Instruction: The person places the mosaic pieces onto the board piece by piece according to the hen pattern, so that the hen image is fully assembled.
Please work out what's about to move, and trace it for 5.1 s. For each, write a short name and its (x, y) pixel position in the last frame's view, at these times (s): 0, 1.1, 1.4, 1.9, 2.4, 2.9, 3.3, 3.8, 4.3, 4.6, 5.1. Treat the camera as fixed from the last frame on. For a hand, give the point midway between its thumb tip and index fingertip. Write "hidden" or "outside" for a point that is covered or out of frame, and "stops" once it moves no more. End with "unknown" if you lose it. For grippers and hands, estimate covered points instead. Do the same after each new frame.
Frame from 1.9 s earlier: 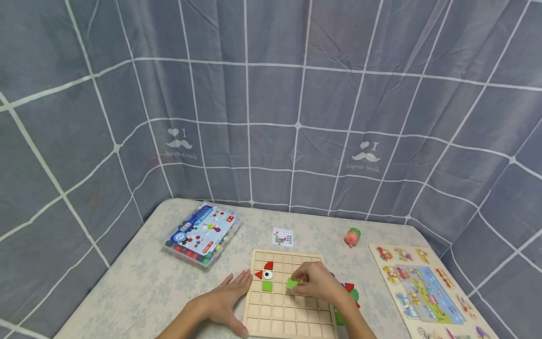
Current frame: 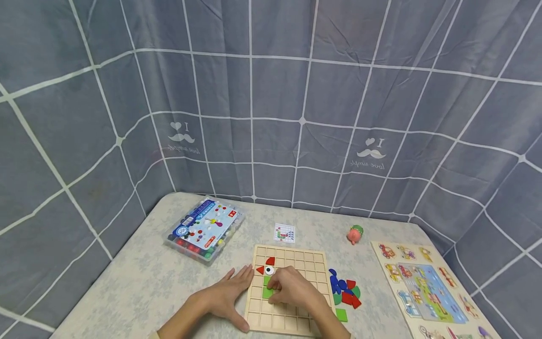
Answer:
dark green quarter-circle tile: (337, 299) (337, 299) (337, 299) (338, 298) (341, 299) (341, 298) (339, 294) (316, 296) (280, 305) (269, 305) (268, 305)
right hand: (264, 298) (332, 300) (333, 302) (334, 301) (338, 305) (339, 304) (335, 298) (314, 299) (278, 311) (266, 312) (265, 311)

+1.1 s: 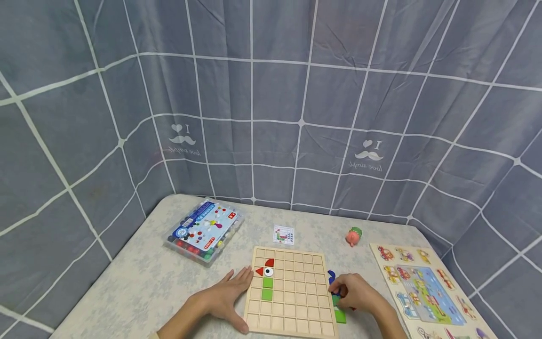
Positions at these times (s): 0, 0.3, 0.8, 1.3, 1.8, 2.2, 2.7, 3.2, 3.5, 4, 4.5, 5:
dark green quarter-circle tile: (335, 300) (336, 300) (337, 299) (340, 300) (340, 299) (338, 295) (315, 297) (280, 306) (268, 306) stops
right hand: (331, 301) (332, 304) (333, 302) (337, 306) (338, 306) (334, 300) (313, 300) (277, 311) (265, 313) stops

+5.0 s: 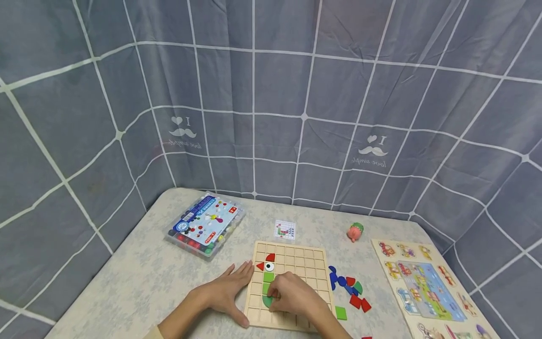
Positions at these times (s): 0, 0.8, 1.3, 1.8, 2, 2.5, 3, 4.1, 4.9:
light green square tile: (341, 313) (341, 313) (340, 313) (343, 309) (343, 309) (344, 305) (322, 302) (281, 300) (279, 303)
right hand: (266, 307) (326, 301) (337, 316) (341, 316) (342, 315) (342, 311) (321, 308) (277, 305) (275, 308)

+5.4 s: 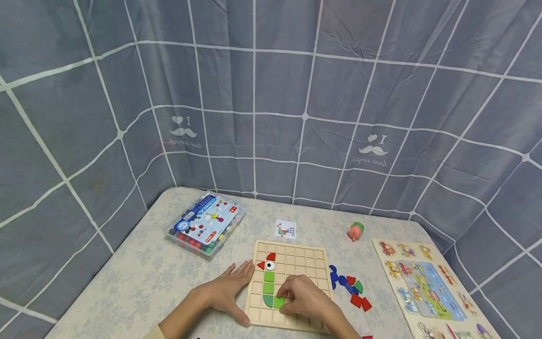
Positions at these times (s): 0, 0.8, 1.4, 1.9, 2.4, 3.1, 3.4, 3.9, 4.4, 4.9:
red triangle tile: (367, 337) hidden hidden hidden (367, 337) (357, 327) (357, 326) (353, 321) (324, 308) (293, 305)
right hand: (275, 308) (293, 309) (328, 317) (350, 331) (357, 337) (351, 330) (352, 330) (349, 326) (320, 312) (290, 308)

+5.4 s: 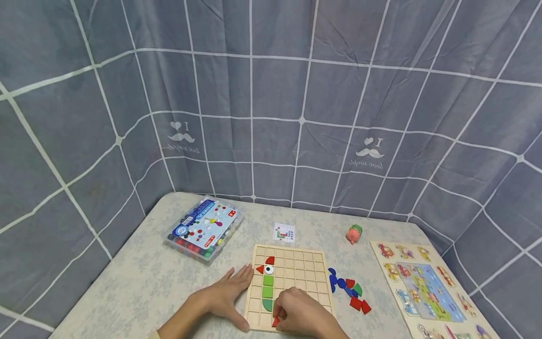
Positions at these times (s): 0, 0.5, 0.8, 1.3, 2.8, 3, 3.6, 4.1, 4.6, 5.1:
right hand: (273, 327) (274, 327) (275, 328) (274, 330) (347, 288) (354, 291) (355, 291) (356, 292) (356, 292) (349, 290)

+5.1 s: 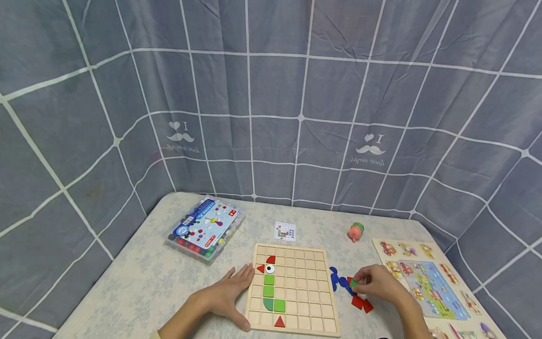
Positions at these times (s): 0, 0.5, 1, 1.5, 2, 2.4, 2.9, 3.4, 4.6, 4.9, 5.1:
dark green quarter-circle tile: (354, 284) (327, 292) (302, 305) (293, 305) stops
right hand: (350, 289) (323, 296) (298, 311) (289, 311) (287, 311) (286, 310) (299, 295) (333, 281) (348, 284) stops

